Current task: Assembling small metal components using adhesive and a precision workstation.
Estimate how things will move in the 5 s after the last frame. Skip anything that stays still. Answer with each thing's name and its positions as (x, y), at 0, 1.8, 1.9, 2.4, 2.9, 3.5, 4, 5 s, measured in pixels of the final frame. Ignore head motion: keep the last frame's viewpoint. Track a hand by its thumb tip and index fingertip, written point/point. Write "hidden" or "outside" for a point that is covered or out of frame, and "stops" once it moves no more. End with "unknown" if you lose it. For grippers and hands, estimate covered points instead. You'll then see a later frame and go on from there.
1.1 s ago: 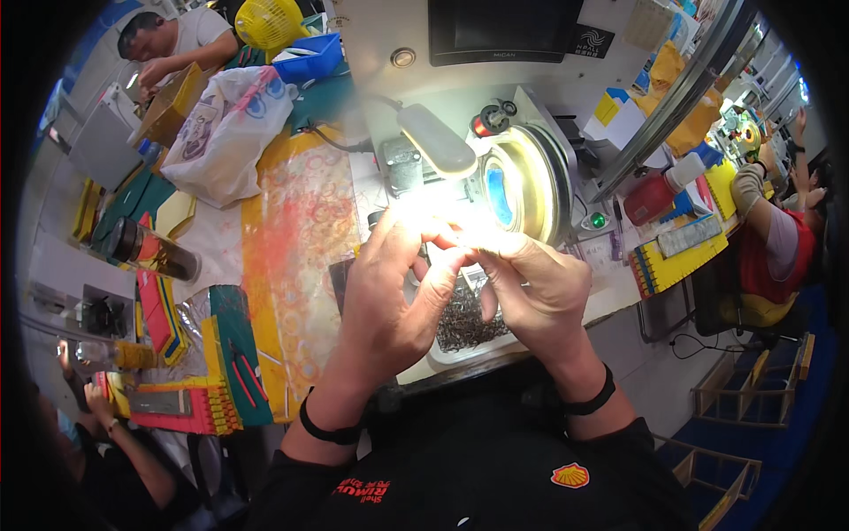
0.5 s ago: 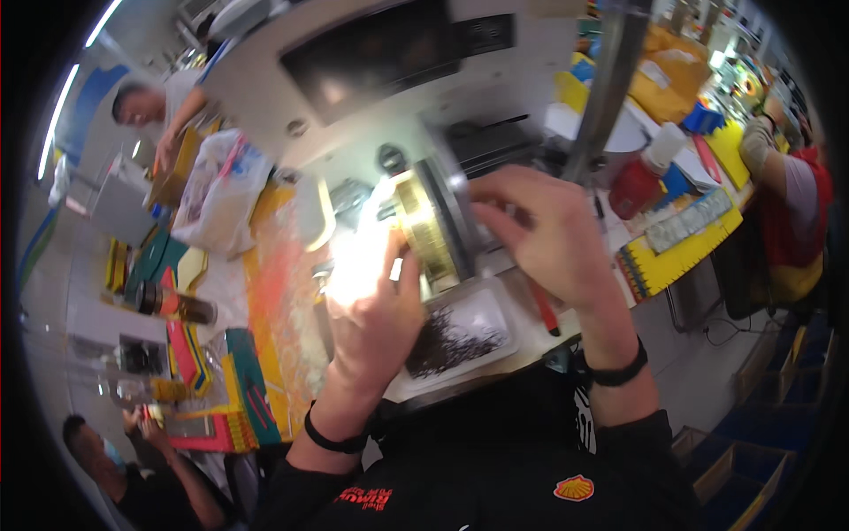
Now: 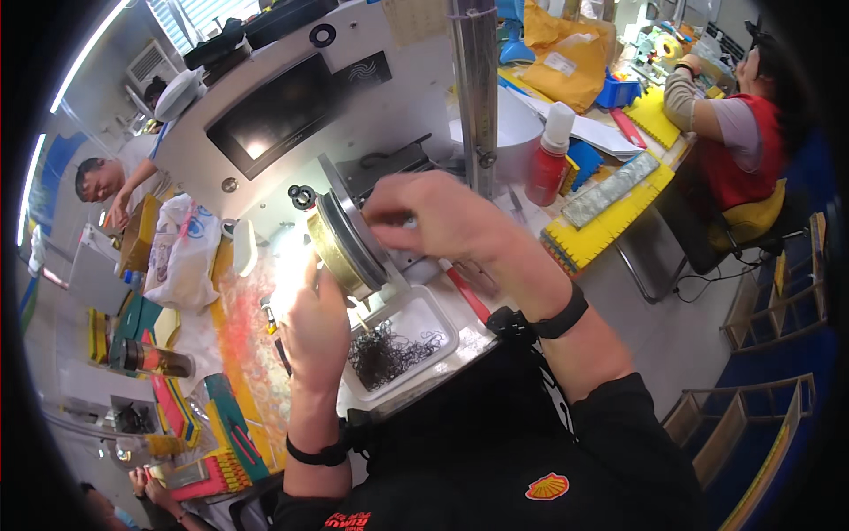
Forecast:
yellow clamp lever: hidden (276, 323) (276, 323) (276, 323) (276, 323) (276, 323) (276, 323) (301, 304)
left hand: (322, 272)/(318, 248) (219, 361)/(221, 348) (240, 353)/(241, 337) (297, 370)/(301, 359) (328, 364)/(334, 354) (348, 349)/(351, 346) (267, 312)/(258, 296) (308, 309)/(300, 302)
right hand: (380, 241)/(369, 223) (690, 315)/(695, 315) (717, 278)/(719, 280) (441, 327)/(440, 319) (435, 328)/(436, 319) (362, 349)/(363, 334) (314, 283)/(309, 276) (308, 270)/(308, 265)

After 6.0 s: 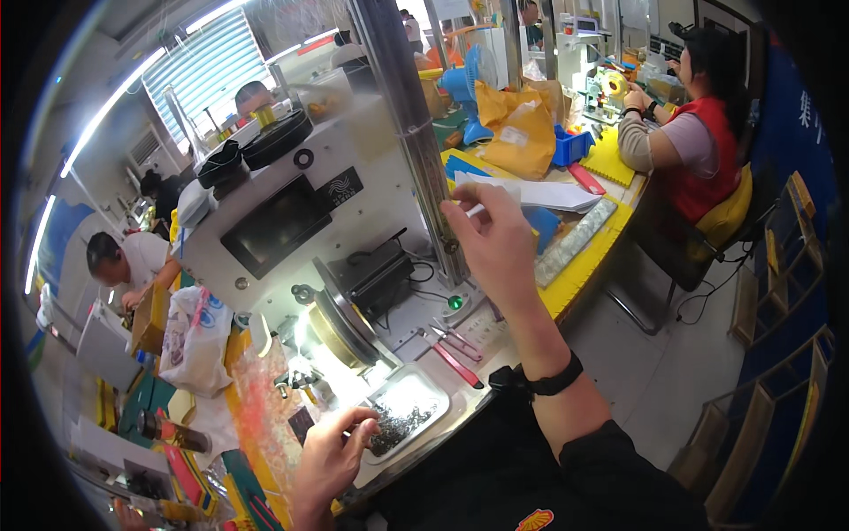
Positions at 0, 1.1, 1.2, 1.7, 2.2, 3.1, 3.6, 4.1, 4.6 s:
yellow clamp lever: hidden hidden hidden hidden hidden (281, 416) (309, 408) stops
left hand: (371, 425)/(374, 418) (409, 426)/(406, 423) (394, 420)/(392, 418) (355, 356)/(346, 337) (337, 382)/(338, 373) (273, 388)/(285, 399) (297, 385)/(307, 389) (284, 402)/(292, 403) (288, 396)/(298, 399)
right hand: (455, 206)/(462, 198) (401, 413)/(392, 392) (401, 414)/(392, 395) (375, 315)/(375, 310) (385, 323)/(383, 318) (390, 287)/(395, 283) (410, 302)/(415, 295) (470, 232)/(478, 229) (472, 231)/(479, 232)

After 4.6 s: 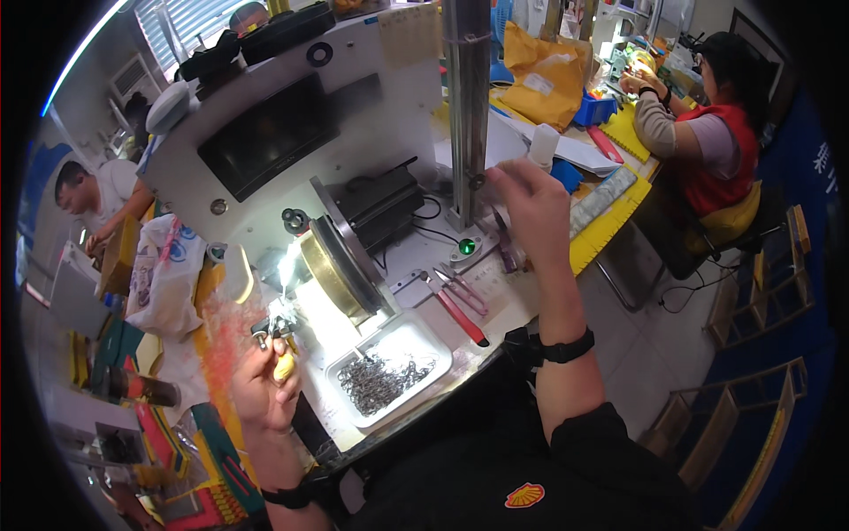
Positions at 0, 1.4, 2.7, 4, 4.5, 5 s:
yellow clamp lever: (284, 366) (288, 348) stops
left hand: (263, 343)/(274, 348) (266, 345)/(274, 341) (282, 299)/(276, 292) (255, 389)/(251, 368) (294, 299)/(303, 286) (291, 325)/(273, 307)
right hand: (494, 170)/(500, 174) (568, 292)/(548, 271) (306, 216)/(324, 210) (329, 320)/(323, 329) (311, 292)/(313, 299) (369, 351)/(379, 334)

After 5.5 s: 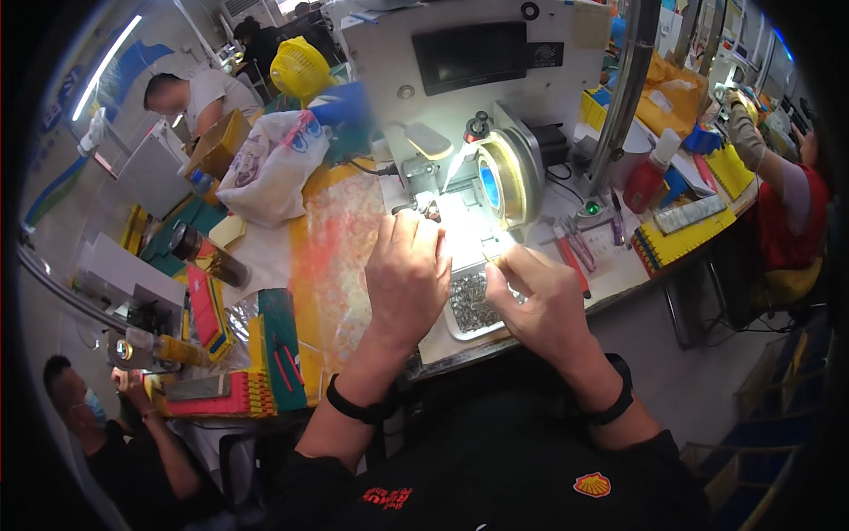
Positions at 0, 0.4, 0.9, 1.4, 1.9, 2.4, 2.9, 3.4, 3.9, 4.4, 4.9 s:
left hand: (438, 242)/(439, 234) (441, 250)/(445, 238) (439, 248)/(442, 237) (438, 249)/(442, 238) (385, 233)/(380, 228) (393, 245)/(386, 246) (375, 238)/(384, 215) (357, 234)/(364, 208) stops
right hand: (494, 277)/(507, 278) (494, 277)/(510, 269) (618, 222)/(616, 202) (636, 229)/(617, 233) (632, 230)/(612, 236) (626, 229)/(608, 236) (606, 245)/(603, 246) (715, 277)/(712, 272) (705, 267)/(707, 253) (700, 263)/(708, 246) (700, 255)/(712, 236)

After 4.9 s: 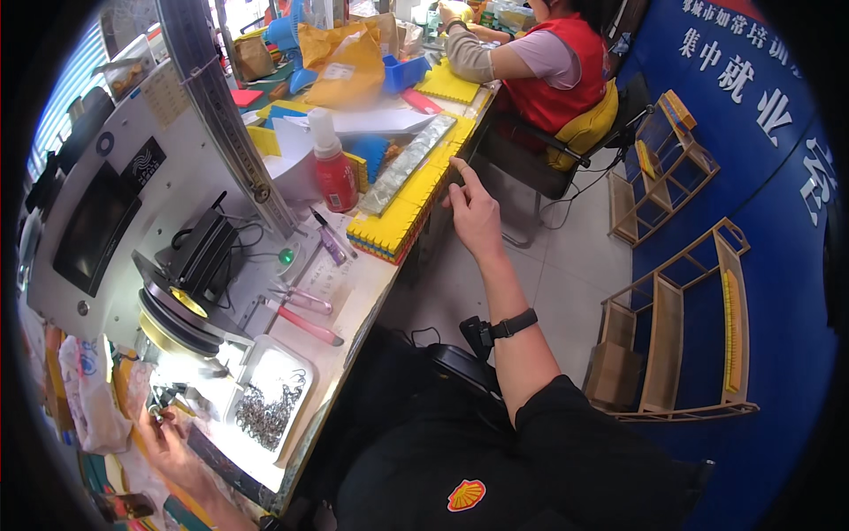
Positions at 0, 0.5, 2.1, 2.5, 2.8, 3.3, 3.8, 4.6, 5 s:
pink thread snips: (305, 301) (305, 301) (293, 352) (218, 385) (209, 379) (253, 389) (307, 299) (297, 309) (297, 309)
left hand: (161, 419)/(150, 399) (162, 419)/(150, 398) (166, 395)/(154, 386) (168, 403)/(164, 403) (176, 409)/(170, 406) (156, 420)/(151, 418) (135, 435)/(124, 420) (175, 419)/(173, 411) (197, 407)/(195, 404)
right hand: (454, 187)/(456, 158) (459, 180)/(463, 152) (293, 367)/(281, 373) (211, 383)/(213, 411) (199, 374)/(204, 402) (235, 398)/(237, 398) (280, 330)/(284, 314) (181, 375)/(176, 374) (200, 389)/(192, 380)

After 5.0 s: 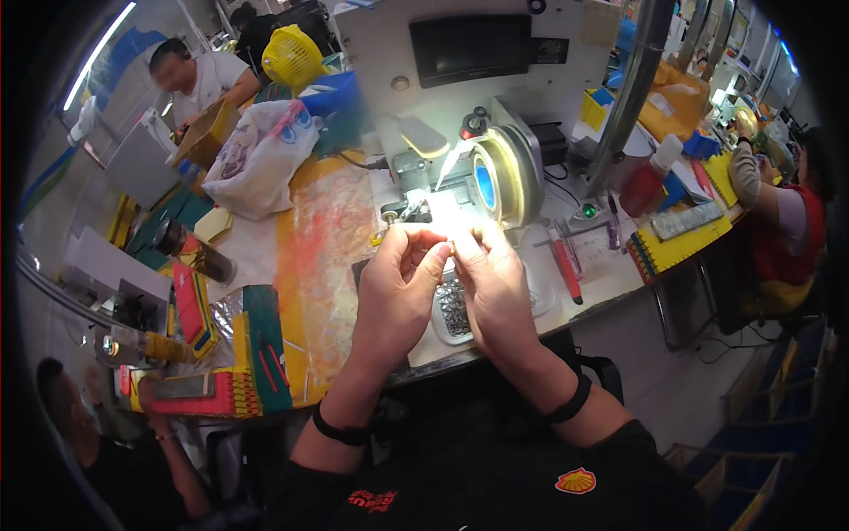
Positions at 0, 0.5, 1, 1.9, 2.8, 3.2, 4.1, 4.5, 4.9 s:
red utility knife: (566, 268) (566, 268) (566, 268) (566, 268) (566, 268) (566, 268) (566, 268) (652, 249) (534, 235)
small white glue bottle: (667, 151) (667, 151) (721, 155) (531, 143) (696, 147) (675, 150) (671, 156) stops
left hand: (443, 249)/(441, 245) (411, 232)/(418, 224) (419, 214)/(420, 211) (442, 211)/(438, 208) (406, 219)/(407, 219) (423, 214)/(423, 212) (444, 240)/(435, 235) (443, 236)/(434, 221) (441, 231)/(442, 215)
right hand: (460, 238)/(452, 226) (688, 179)/(671, 181) (740, 150)/(723, 144) (500, 145)/(516, 133) (696, 141)/(696, 146) (664, 145)/(672, 147) (584, 248)/(585, 229) (622, 243)/(617, 228) (481, 231)/(484, 214)

